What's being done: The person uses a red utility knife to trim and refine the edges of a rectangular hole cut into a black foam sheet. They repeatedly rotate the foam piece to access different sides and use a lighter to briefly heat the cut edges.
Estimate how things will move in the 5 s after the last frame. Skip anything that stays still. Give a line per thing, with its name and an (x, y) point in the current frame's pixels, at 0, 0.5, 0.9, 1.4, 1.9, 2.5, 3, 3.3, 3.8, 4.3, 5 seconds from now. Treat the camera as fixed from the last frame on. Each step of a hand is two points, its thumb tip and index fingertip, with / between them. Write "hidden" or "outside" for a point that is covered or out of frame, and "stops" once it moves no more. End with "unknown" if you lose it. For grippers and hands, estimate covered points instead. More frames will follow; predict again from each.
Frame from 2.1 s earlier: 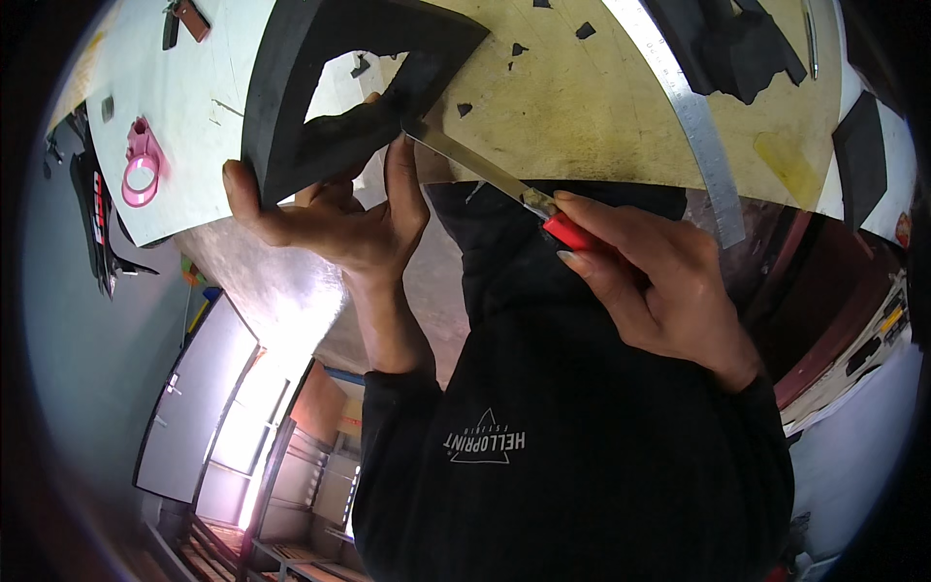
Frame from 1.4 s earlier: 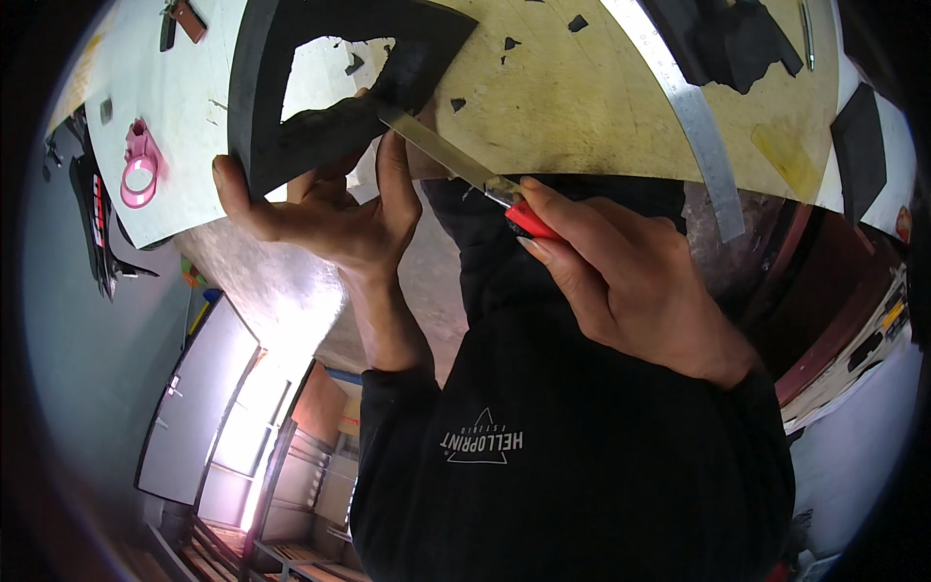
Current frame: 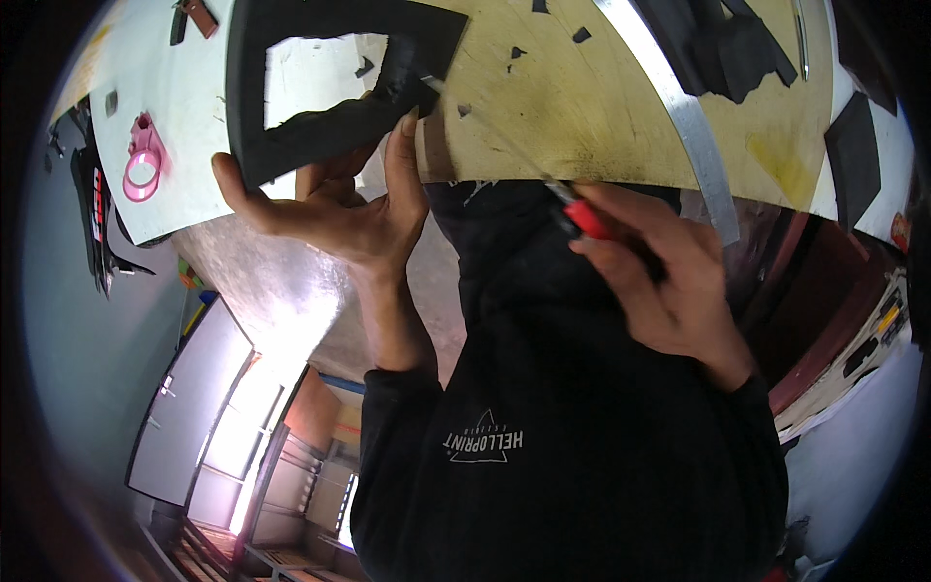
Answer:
black foam block with cut-out hole: (346, 119) (467, 107) (488, 107) (497, 136) (491, 157) (506, 151) (496, 170) (492, 172) (469, 169) (507, 154) (476, 158)
red utility knife: (564, 195) (693, 71) (736, 130) (721, 156) (692, 139) (695, 147) (673, 152) (640, 150) (638, 132) (684, 110) (669, 82)
left hand: (403, 124)/(219, 153) (521, 193)/(279, 154) (530, 184)/(484, 155) (523, 203)/(502, 196) (407, 205)/(402, 206) (463, 272)/(438, 268) (506, 230)/(499, 212) (500, 225)/(500, 210) (489, 217)/(482, 207) (374, 278)/(346, 303) (348, 250)/(391, 178)
right hand: (594, 237)/(593, 166) (574, 160)/(620, 91) (596, 185)/(660, 108) (592, 203)/(648, 139) (587, 194)/(634, 156) (589, 200)/(638, 152) (579, 216)/(627, 158) (577, 211)/(615, 152) (566, 202)/(601, 134) (598, 185)/(632, 127) (592, 164)/(627, 137)

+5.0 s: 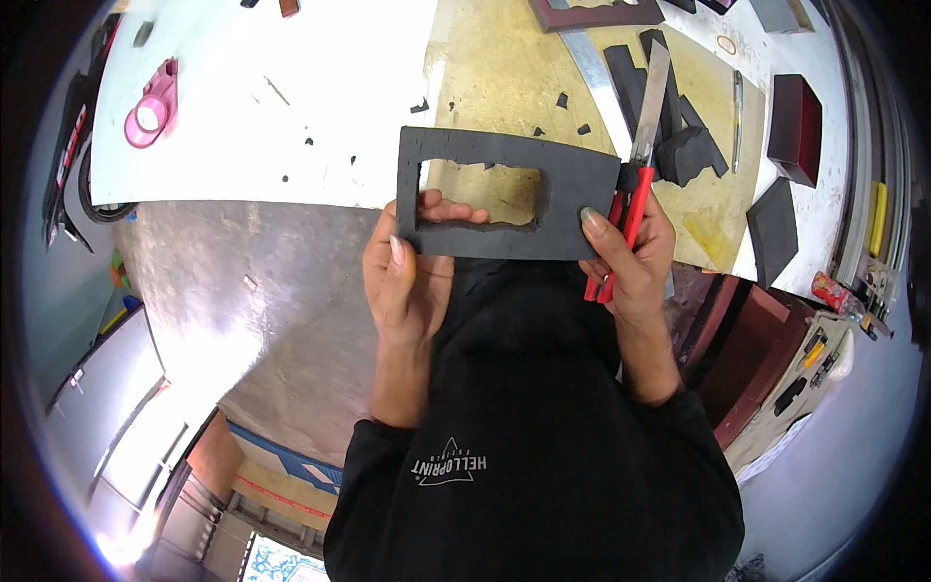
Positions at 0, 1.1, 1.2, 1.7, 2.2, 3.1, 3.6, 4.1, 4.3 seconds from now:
black foam block with cut-out hole: (506, 196) (510, 220) (511, 219) (507, 214) (516, 206) (543, 228) (541, 216) (542, 192) (539, 190)
red utility knife: (640, 167) (649, 193) (649, 193) (645, 186) (652, 184) (668, 163) (665, 161) (665, 157) (660, 153)
left hand: (385, 244)/(432, 197) (360, 277)/(426, 252) (360, 277)/(426, 251) (361, 272)/(426, 248) (378, 259)/(453, 221) (495, 277)/(482, 267) (488, 253)/(475, 235) (483, 258)/(478, 218) (477, 256)/(473, 214)
right hand: (582, 216)/(605, 203) (588, 243)/(605, 199) (589, 241)/(606, 197) (585, 233)/(601, 190) (594, 232)/(611, 193) (621, 207)/(627, 157) (608, 199)/(621, 157) (629, 180)/(626, 155) (625, 181)/(621, 158)

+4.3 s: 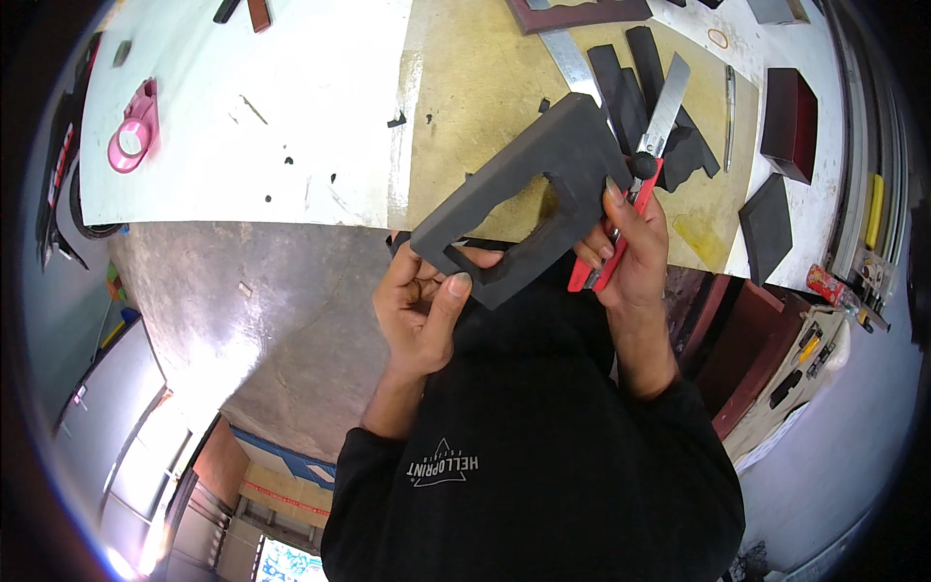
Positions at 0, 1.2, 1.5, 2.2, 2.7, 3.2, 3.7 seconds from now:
black foam block with cut-out hole: (521, 204) (504, 218) (509, 216) (426, 173) (438, 153) (510, 116) (312, 153)
red utility knife: (647, 160) (637, 180) (637, 181) (598, 246) (550, 235) (562, 242) (561, 247)
left hand: (459, 276)/(455, 230) (434, 260)/(382, 190) (525, 289)/(455, 189) (429, 226)/(398, 200) (437, 195)/(362, 160) (490, 167)/(422, 112) (357, 178)/(329, 162)
right hand: (610, 191)/(606, 165) (583, 206)/(597, 184) (579, 207)/(595, 182) (589, 276)/(593, 251) (552, 271)/(560, 246) (563, 264)/(555, 261) (563, 279)/(560, 263)

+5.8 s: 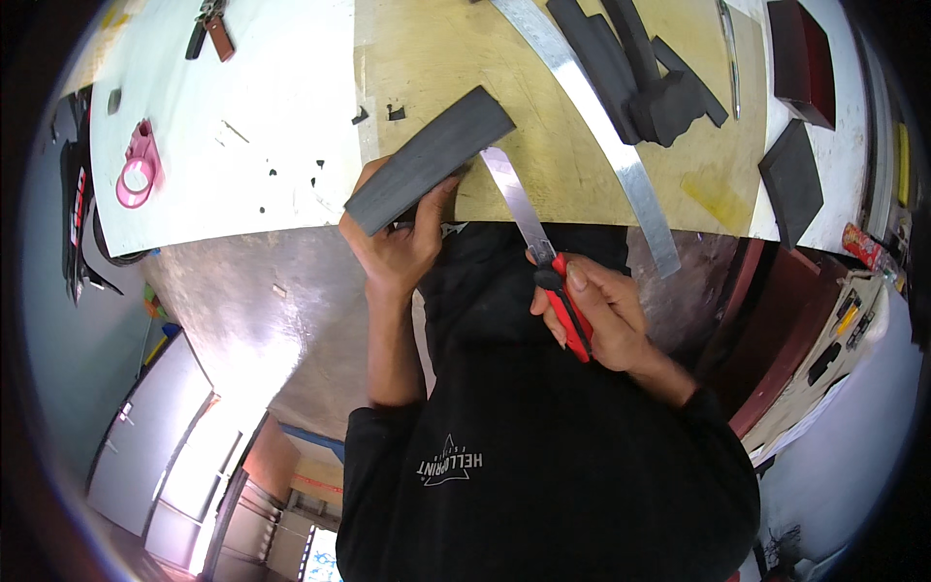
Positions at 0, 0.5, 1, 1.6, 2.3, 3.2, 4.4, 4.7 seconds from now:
black foam block with cut-out hole: (429, 160) (401, 172) (387, 176) (372, 114) (401, 172) (399, 197) (359, 176) (355, 179)
red utility knife: (545, 259) (504, 272) (504, 276) (528, 244) (504, 254) (496, 253) (456, 232) (465, 242)
left hand: (444, 179)/(429, 166) (436, 187)/(415, 167) (433, 184)/(413, 169) (422, 167)/(405, 147) (447, 186)/(426, 165) (428, 210)/(409, 175) (420, 187)/(389, 169) (415, 190)/(382, 174)
right hand: (574, 274)/(535, 259) (525, 304)/(504, 256) (525, 303)/(500, 261) (561, 262)/(511, 244) (528, 273)/(488, 255) (521, 273)/(483, 256) (483, 273)/(464, 221) (486, 279)/(470, 225)

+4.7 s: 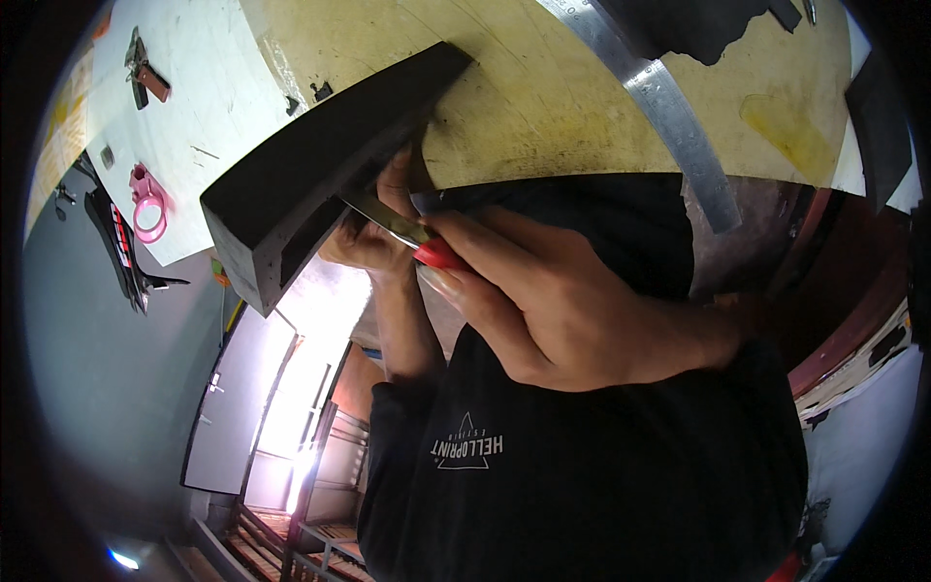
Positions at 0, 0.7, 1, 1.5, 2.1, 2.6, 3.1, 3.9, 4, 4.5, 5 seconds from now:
black foam block with cut-out hole: (323, 164) (335, 166) (336, 166) (324, 161) (325, 160) (329, 164) (333, 160) (336, 164) (339, 163) (349, 171) (347, 170)
red utility knife: (422, 242) (432, 242) (424, 235) (433, 237) (432, 236) (447, 249) (413, 222) (401, 213) (402, 214) (412, 221) (410, 217)
left hand: (394, 152)/(352, 148) (387, 157)/(359, 146) (408, 152)/(363, 141) (399, 145)/(345, 144) (401, 147)/(351, 138) (406, 144)/(350, 139) (405, 158)/(347, 148) (407, 154)/(366, 149) (405, 153)/(365, 148) (408, 162)/(359, 147) (410, 165)/(358, 151)
right hand: (452, 286)/(429, 214) (464, 288)/(441, 215) (458, 280)/(437, 207) (464, 280)/(441, 216) (461, 280)/(439, 222) (476, 291)/(452, 226) (442, 263)/(421, 210) (436, 255)/(413, 211) (438, 262)/(416, 217) (449, 262)/(431, 217) (443, 263)/(425, 203)

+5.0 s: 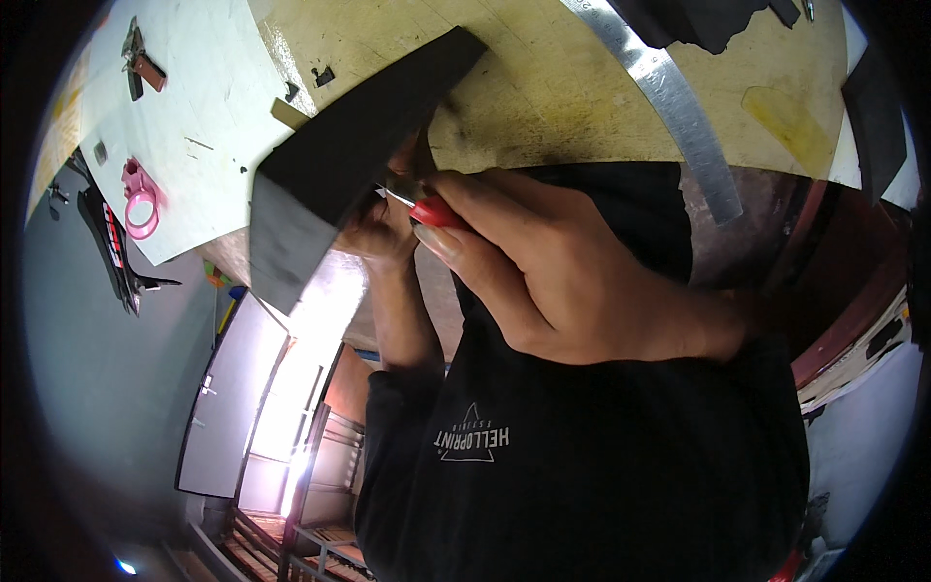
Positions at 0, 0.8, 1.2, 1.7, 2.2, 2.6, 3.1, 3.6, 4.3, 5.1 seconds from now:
black foam block with cut-out hole: (346, 157) (335, 136) (335, 135) (337, 130) (340, 138) (339, 139) (341, 136) (341, 129) (349, 118) (344, 113)
red utility knife: (416, 201) (426, 194) (434, 203) (433, 193) (453, 212) (426, 198) (444, 205) (459, 207) (465, 192) (530, 211)
left hand: (411, 153)/(359, 138) (402, 138)/(355, 130) (403, 134)/(360, 124) (401, 130)/(355, 121) (406, 130)/(363, 116) (405, 134)/(363, 123) (405, 128)/(362, 122) (410, 129)/(363, 119) (401, 137)/(366, 121) (409, 131)/(374, 119)
right hand: (450, 249)/(432, 187) (461, 248)/(444, 191) (465, 253)/(456, 192) (467, 247)/(457, 186) (481, 259)/(462, 202) (459, 246)/(443, 190) (473, 250)/(459, 192) (479, 251)/(474, 188) (486, 242)/(486, 176) (551, 249)/(525, 222)

